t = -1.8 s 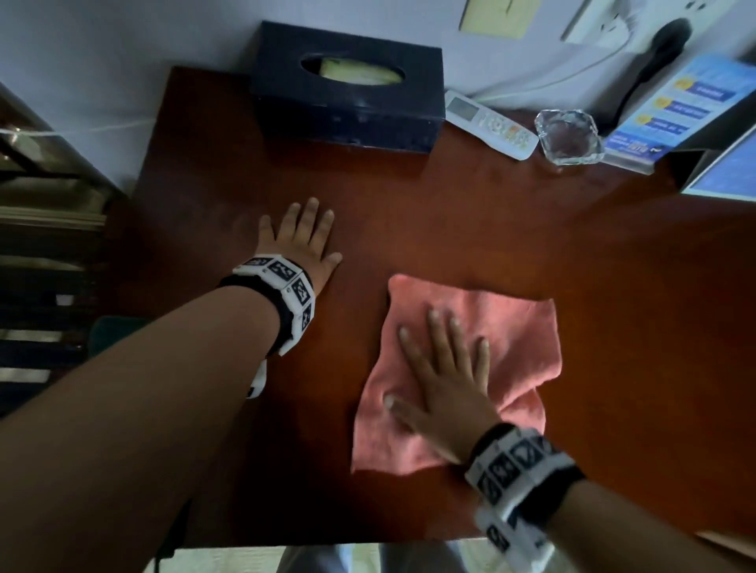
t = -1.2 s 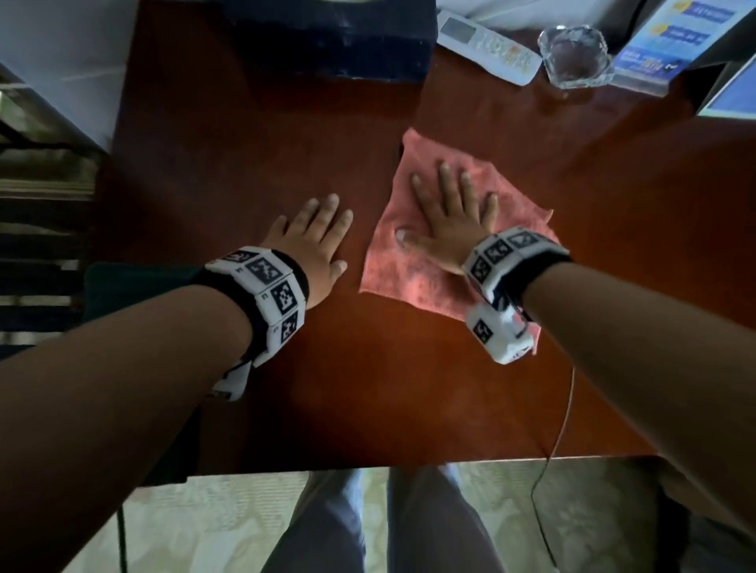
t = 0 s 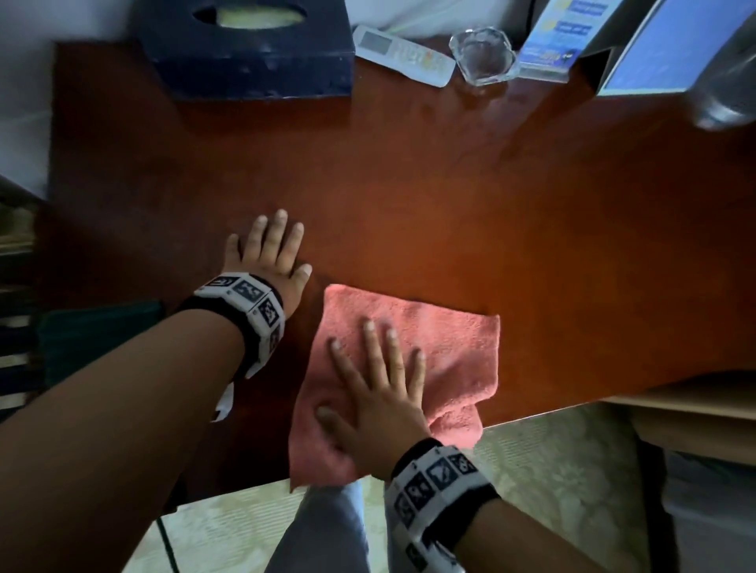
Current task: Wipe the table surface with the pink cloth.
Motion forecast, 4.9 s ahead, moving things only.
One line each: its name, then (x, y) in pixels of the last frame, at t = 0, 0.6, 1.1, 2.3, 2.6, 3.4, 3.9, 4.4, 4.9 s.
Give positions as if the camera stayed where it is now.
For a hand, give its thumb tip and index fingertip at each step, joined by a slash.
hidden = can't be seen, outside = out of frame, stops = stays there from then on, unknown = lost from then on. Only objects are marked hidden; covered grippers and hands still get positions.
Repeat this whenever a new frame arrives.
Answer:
pink cloth: (393, 382) (428, 390) (477, 373) (432, 204) (450, 168) (458, 183) (506, 173) (489, 287) (448, 238)
left hand: (306, 264)/(295, 222) (305, 264)/(292, 222) (316, 227)/(297, 212) (358, 194)/(339, 157) stops
right hand: (319, 407)/(331, 338) (358, 413)/(386, 347) (425, 395)/(433, 331) (379, 205)/(383, 151) (404, 157)/(411, 112) (410, 187)/(412, 140) (451, 166)/(468, 123) (427, 316)/(431, 251) (391, 242)/(391, 190)

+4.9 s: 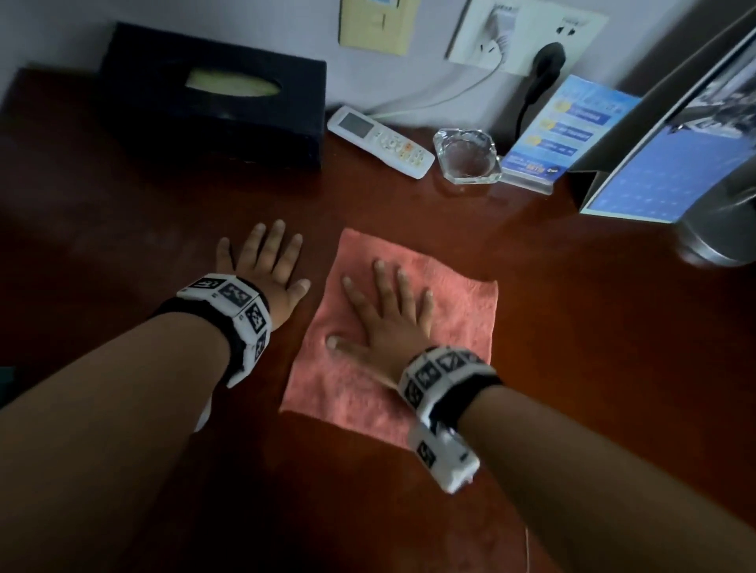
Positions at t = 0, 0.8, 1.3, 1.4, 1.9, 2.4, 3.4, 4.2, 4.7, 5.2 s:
pink cloth: (396, 343) (412, 480) (427, 379) (435, 347) (444, 495) (451, 482) (415, 520) (429, 499) (436, 498) (437, 418)
left hand: (306, 275)/(294, 231) (312, 272)/(299, 229) (335, 334)/(336, 284) (339, 344)/(336, 289) (352, 344)/(338, 289) (349, 343)/(337, 289) (346, 344)/(336, 287) (350, 343)/(338, 288) (426, 435)/(434, 375) (424, 377)/(423, 316)
right hand: (329, 336)/(344, 276) (346, 530)/(347, 431) (363, 366)/(380, 305) (371, 340)/(390, 283) (373, 517)/(387, 436) (375, 483)/(411, 404) outside/(345, 489) (344, 498)/(378, 418) (432, 496)/(464, 427) (427, 402)/(449, 344)

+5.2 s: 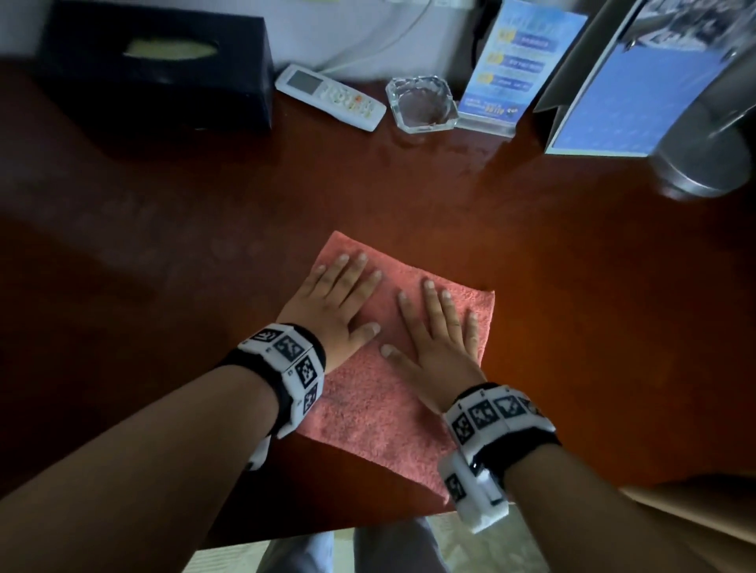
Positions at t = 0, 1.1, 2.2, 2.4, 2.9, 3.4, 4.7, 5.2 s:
pink cloth: (393, 360) (205, 233) (358, 243) (393, 230) (408, 260) (497, 198) (498, 203) (495, 268)
left hand: (379, 323)/(376, 265) (257, 328)/(237, 290) (262, 327)/(237, 272) (265, 325)/(238, 271) (323, 239)/(305, 199) (352, 254)/(328, 210) stops
right hand: (383, 346)/(402, 290) (141, 280)/(111, 251) (317, 259)/(311, 214) (345, 231)/(356, 191) (360, 280)/(362, 226) (446, 185)/(478, 157) (446, 205)/(452, 162) (437, 284)/(439, 224)

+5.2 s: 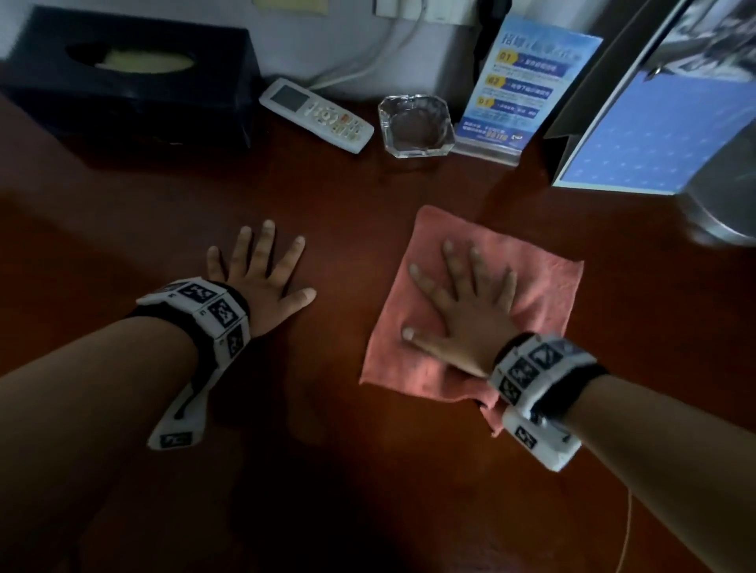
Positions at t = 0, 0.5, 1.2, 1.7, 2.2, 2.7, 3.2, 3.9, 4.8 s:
pink cloth: (472, 315) (417, 434) (417, 456) (499, 309) (409, 506) (510, 476) (417, 518) (424, 520) (514, 395)
left hand: (315, 289)/(300, 235) (318, 320)/(311, 267) (321, 338)/(311, 287) (320, 338)/(308, 287) (321, 338)/(311, 287) (323, 338)/(311, 287) (320, 339)/(312, 288) (323, 339)/(315, 287) (409, 276)/(398, 227)
right hand: (405, 327)/(415, 259) (350, 470)/(335, 392) (349, 489)/(341, 408) (438, 293)/(455, 248) (336, 524)/(347, 444) (439, 435)/(480, 385) (356, 553)/(375, 466) (339, 522)/(369, 446) (442, 380)/(468, 310)

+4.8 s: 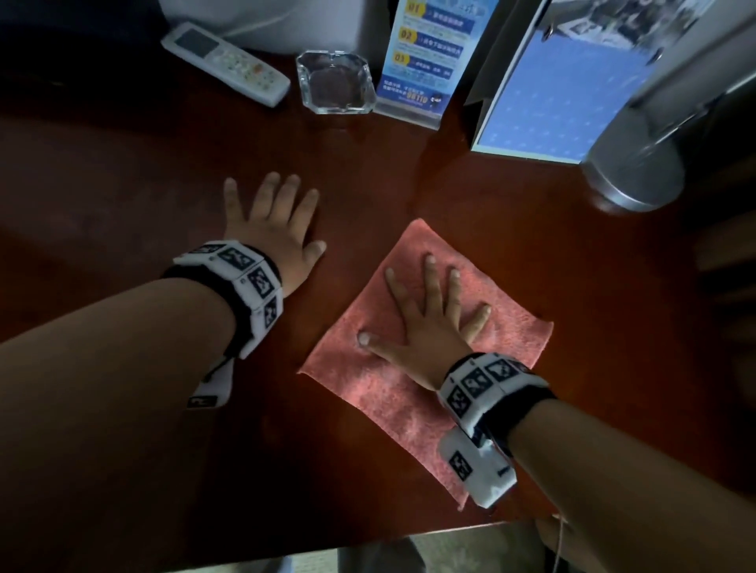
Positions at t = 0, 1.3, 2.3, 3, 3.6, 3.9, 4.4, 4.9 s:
pink cloth: (428, 348) (449, 255) (497, 223) (413, 404) (481, 293) (488, 345) (505, 438) (505, 281)
left hand: (324, 234)/(313, 184) (336, 241)/(328, 196) (337, 242)/(330, 198) (350, 238)/(338, 193) (361, 304)/(350, 253) stops
right hand: (357, 337)/(386, 269) (390, 249)/(411, 192) (434, 208)/(458, 161) (346, 445)/(354, 359) (415, 279)/(444, 227) (426, 341)/(455, 282) (436, 432)/(468, 359) (438, 255)/(470, 211)

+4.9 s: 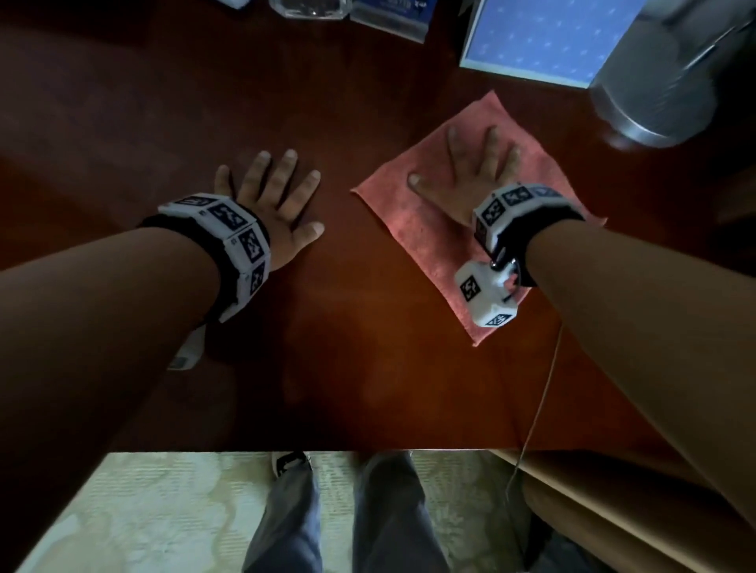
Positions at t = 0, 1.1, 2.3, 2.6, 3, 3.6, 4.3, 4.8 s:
pink cloth: (481, 210) (523, 375) (548, 174) (533, 172) (490, 150) (543, 201) (534, 168) (548, 239)
left hand: (322, 220)/(313, 168) (410, 180)/(406, 136) (428, 186)/(414, 135) (428, 187)/(416, 137) (430, 187)/(412, 147) (430, 188)/(417, 138) (428, 191)/(418, 140) (435, 191)/(423, 141)
right hand: (405, 174)/(451, 133) (452, 375)/(490, 308) (506, 142)/(527, 108) (482, 149)/(505, 114) (432, 147)/(432, 105) (489, 210)/(504, 157) (471, 158)/(484, 104) (483, 250)/(500, 182)

